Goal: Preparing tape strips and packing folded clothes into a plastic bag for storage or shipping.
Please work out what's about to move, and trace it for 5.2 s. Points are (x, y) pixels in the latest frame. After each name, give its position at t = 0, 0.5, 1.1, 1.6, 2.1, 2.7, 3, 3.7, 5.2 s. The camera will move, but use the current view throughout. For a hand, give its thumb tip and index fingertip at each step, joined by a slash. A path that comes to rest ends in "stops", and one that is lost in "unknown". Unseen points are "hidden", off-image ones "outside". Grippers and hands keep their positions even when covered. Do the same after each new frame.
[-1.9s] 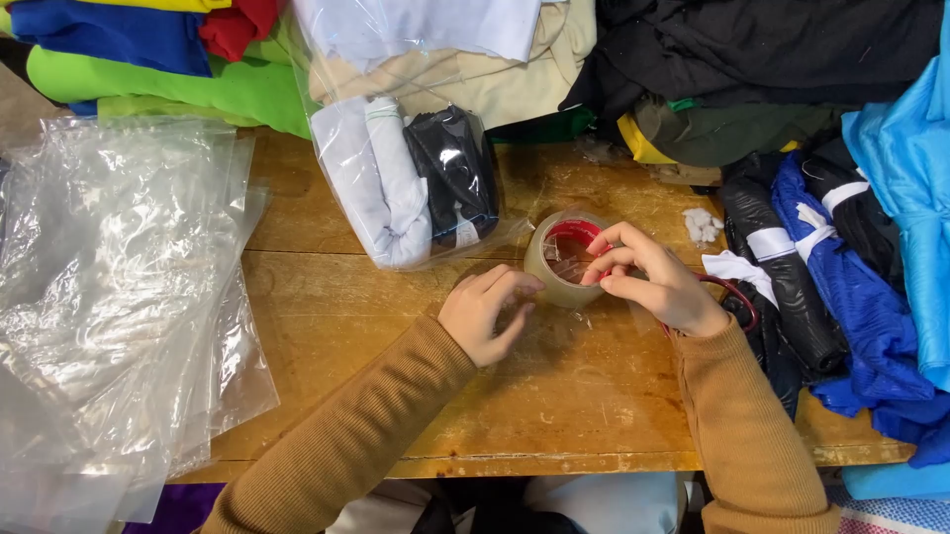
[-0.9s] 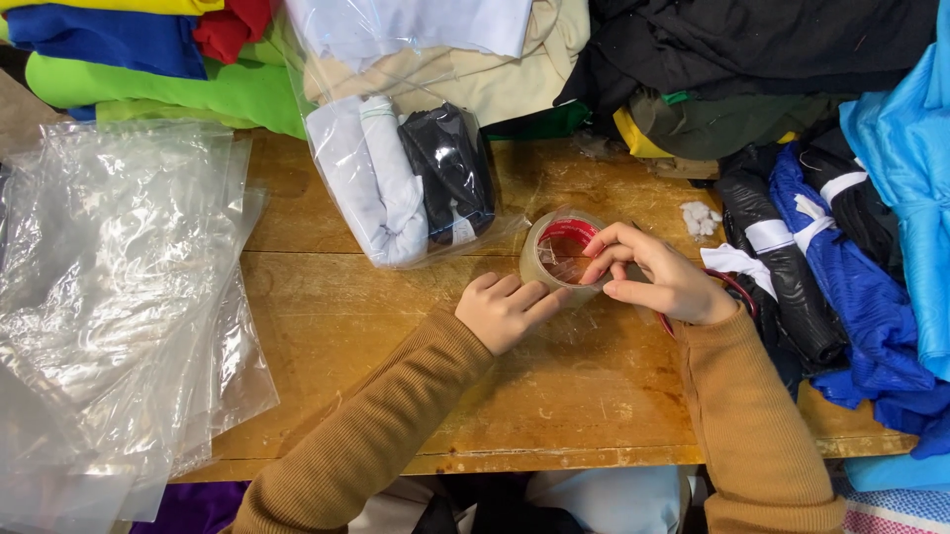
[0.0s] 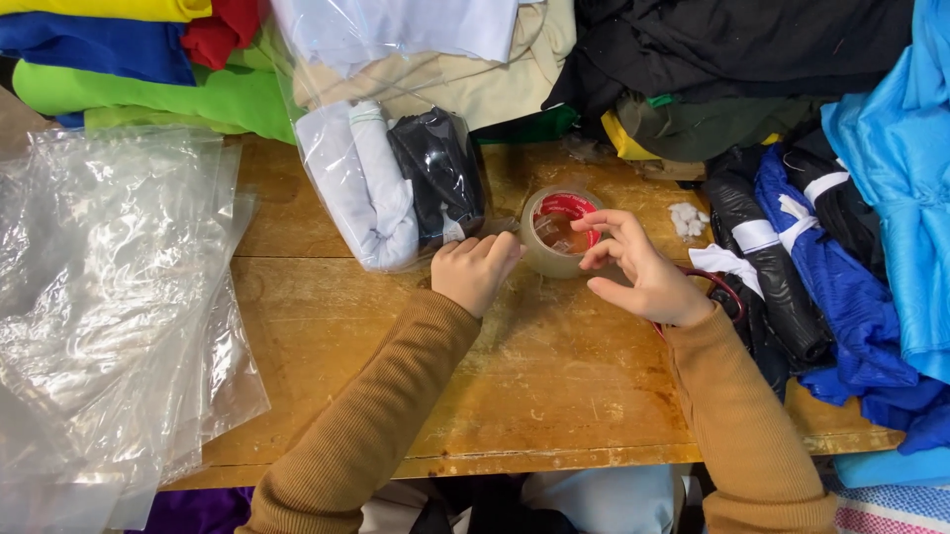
left hand: (518, 246)/(503, 254) (547, 306)/(517, 269) (530, 290)/(521, 287) (531, 297)/(519, 278) (523, 282)/(517, 285) (545, 315)/(524, 273) (537, 293)/(531, 286) (525, 278)/(518, 279) (513, 288)/(508, 286)
right hand: (590, 283)/(585, 217) (612, 264)/(619, 235) (548, 288)/(538, 278) (549, 281)/(549, 278) (553, 276)/(552, 275) (559, 281)/(561, 280) (559, 287)/(563, 285) (589, 266)/(595, 242) (676, 315)/(698, 281)

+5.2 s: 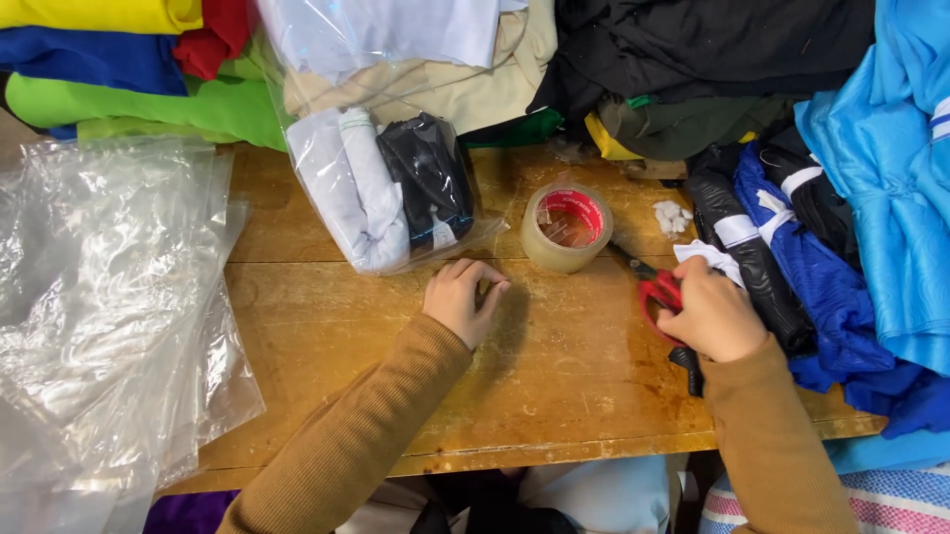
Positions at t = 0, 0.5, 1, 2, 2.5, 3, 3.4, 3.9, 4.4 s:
red-handled scissors: (655, 286) (602, 289) (538, 268) (526, 266) (507, 253) (510, 257) (517, 258) (504, 272) (498, 274)
right hand: (663, 310)/(683, 276) (626, 320)/(632, 247) (592, 293)/(550, 241) (563, 268)/(537, 246) (534, 244)/(526, 237) (520, 248)/(517, 248) (556, 270)/(522, 248) (526, 257)/(522, 252) (520, 260)/(522, 258)

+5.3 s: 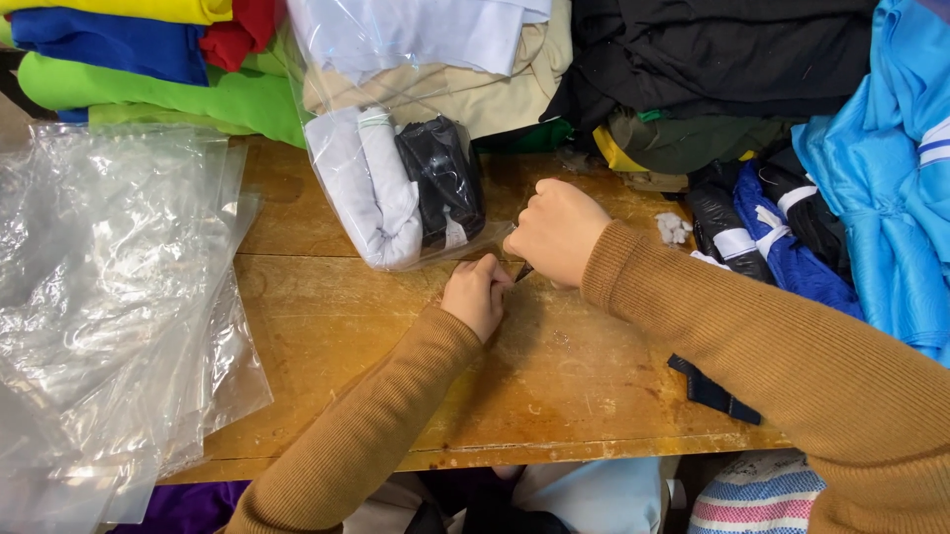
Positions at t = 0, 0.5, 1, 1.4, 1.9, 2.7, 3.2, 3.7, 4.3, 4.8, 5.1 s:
red-handled scissors: (531, 266) (530, 265) (527, 271) (524, 272) (527, 270) (525, 266) (528, 267) (517, 276) (514, 277) (536, 260) (569, 313)
short clear tape strip: hidden hidden hidden hidden hidden hidden hidden hidden (489, 256) (467, 250) (492, 262)
left hand: (509, 285)/(504, 285) (506, 281)/(492, 269) (517, 278)/(510, 274) (515, 276)/(508, 283) (513, 278)/(510, 280) (510, 276)/(505, 273) (514, 277)/(507, 274) (513, 276)/(506, 274) (490, 252)/(485, 252) (439, 242)/(466, 236) (473, 249)/(502, 249)
right hand: (534, 255)/(548, 251) (552, 260)/(550, 250) (532, 249)/(540, 254) (528, 244)/(537, 251) (532, 248)/(534, 248) (531, 248)/(542, 260) (542, 255)/(540, 258) (525, 244)/(546, 265) (527, 246)/(545, 266) (547, 284)/(535, 268) (581, 356)/(559, 313)

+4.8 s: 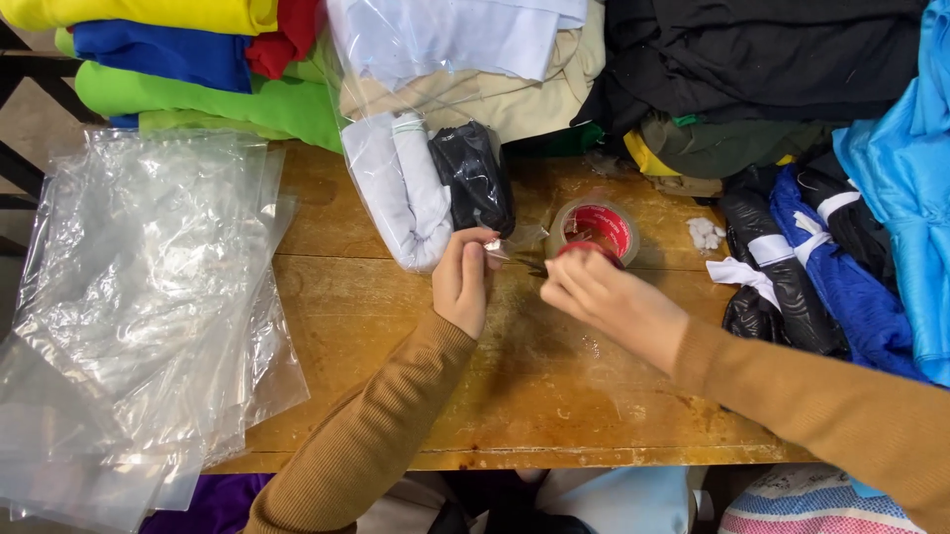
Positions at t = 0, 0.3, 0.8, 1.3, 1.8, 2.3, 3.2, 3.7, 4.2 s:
clear tape roll with red core: (592, 239) (592, 239) (592, 239) (592, 239) (592, 239) (592, 239) (618, 267) (608, 267) (606, 269)
red-handled scissors: (567, 263) (600, 316) (616, 335) (621, 376) (657, 394) stops
short clear tape strip: (497, 252) (522, 264) (546, 300) (548, 296) (558, 303) (575, 331) (623, 239) hidden hidden
left hand: (469, 244)/(496, 238) (503, 251)/(530, 251) (531, 280)/(558, 261) (531, 272)/(559, 258) (546, 295)/(558, 278) (564, 323)/(572, 293) (553, 288)/(541, 256) (547, 295)/(546, 266) (554, 312)/(558, 273)
right hand: (576, 286)/(564, 271) (611, 360)/(588, 315) (626, 368)/(600, 334) (649, 379)/(594, 376) (675, 413)/(637, 374) (579, 354)/(573, 336) (640, 243)/(642, 240) (641, 283)/(634, 291) (642, 281)/(642, 290)

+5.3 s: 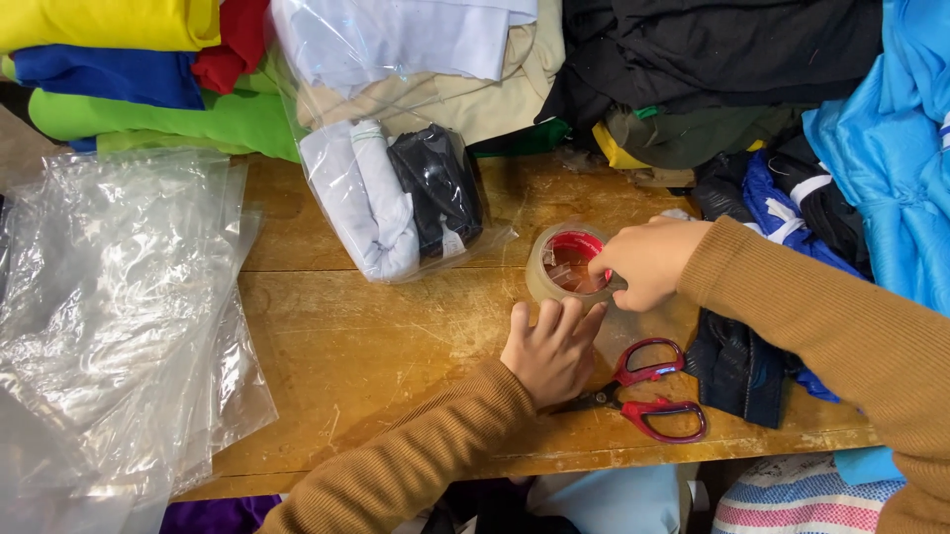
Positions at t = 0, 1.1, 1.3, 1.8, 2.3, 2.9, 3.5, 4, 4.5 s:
red-handled scissors: (635, 395) (635, 395) (635, 395) (635, 395) (635, 395) (625, 393) (628, 316) (551, 270) (538, 272)
left hand: (581, 352)/(598, 306) (534, 318)/(524, 316) (528, 314)/(516, 317) (524, 313)/(508, 314) (504, 291)/(487, 291) (510, 299)/(504, 297) (503, 290)/(500, 287) (513, 298)/(510, 291) (514, 298)/(512, 292)
right hand: (620, 297)/(607, 289) (570, 317)/(623, 214) (567, 316)/(609, 221) (575, 314)/(613, 225) (584, 305)/(625, 229) (658, 422)/(646, 366) (664, 350)/(651, 284) (574, 267)/(550, 234) (551, 257)/(540, 239)

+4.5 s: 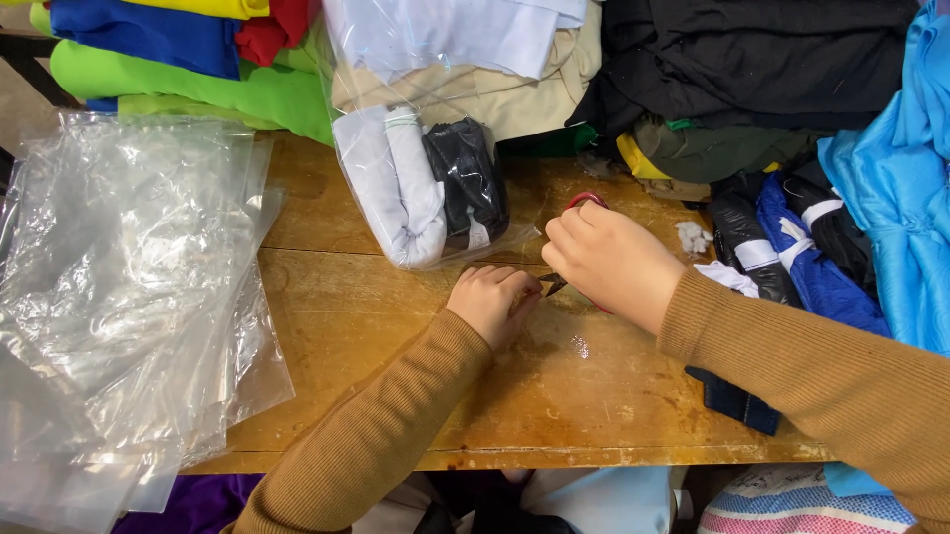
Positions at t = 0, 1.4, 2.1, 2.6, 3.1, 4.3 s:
red-handled scissors: (574, 268) (564, 274) (566, 275) (560, 275) (556, 276) (628, 354)
right hand: (579, 258)/(570, 239) (566, 261)/(563, 247) (572, 258)/(571, 251) (570, 258)/(576, 258) (574, 260)/(580, 266) (637, 379)/(639, 343)

